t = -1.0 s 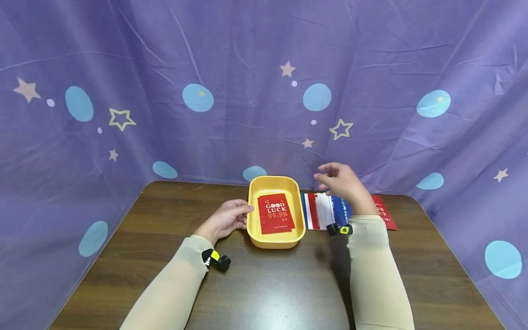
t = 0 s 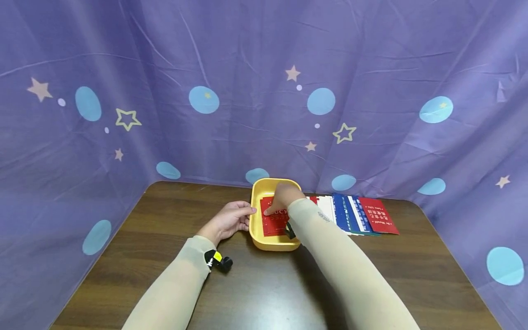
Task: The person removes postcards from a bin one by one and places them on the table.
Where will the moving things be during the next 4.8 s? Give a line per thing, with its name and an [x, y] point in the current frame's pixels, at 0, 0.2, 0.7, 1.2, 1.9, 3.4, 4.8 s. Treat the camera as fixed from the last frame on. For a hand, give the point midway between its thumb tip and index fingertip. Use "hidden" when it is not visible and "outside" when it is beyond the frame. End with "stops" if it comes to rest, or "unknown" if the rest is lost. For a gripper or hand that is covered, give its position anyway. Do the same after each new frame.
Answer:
red GOOD LUCK postcard: [276, 215] [275, 216] [275, 209] [286, 188] [356, 186] [380, 214] [381, 217]
right hand: [266, 208] [264, 208] [270, 203] [284, 179] [359, 175] [378, 211] [367, 189]

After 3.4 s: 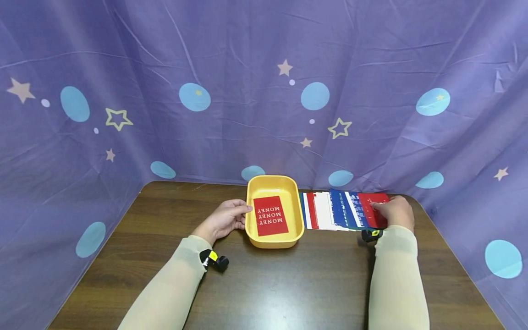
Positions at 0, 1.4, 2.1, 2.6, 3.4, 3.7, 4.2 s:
red MONEY postcard: [271, 215] [271, 215] [271, 215] [268, 218] [270, 209] [271, 205] [287, 190]
right hand: [376, 206] [363, 184] [284, 181] [263, 204] [268, 203] [269, 194] [287, 181]

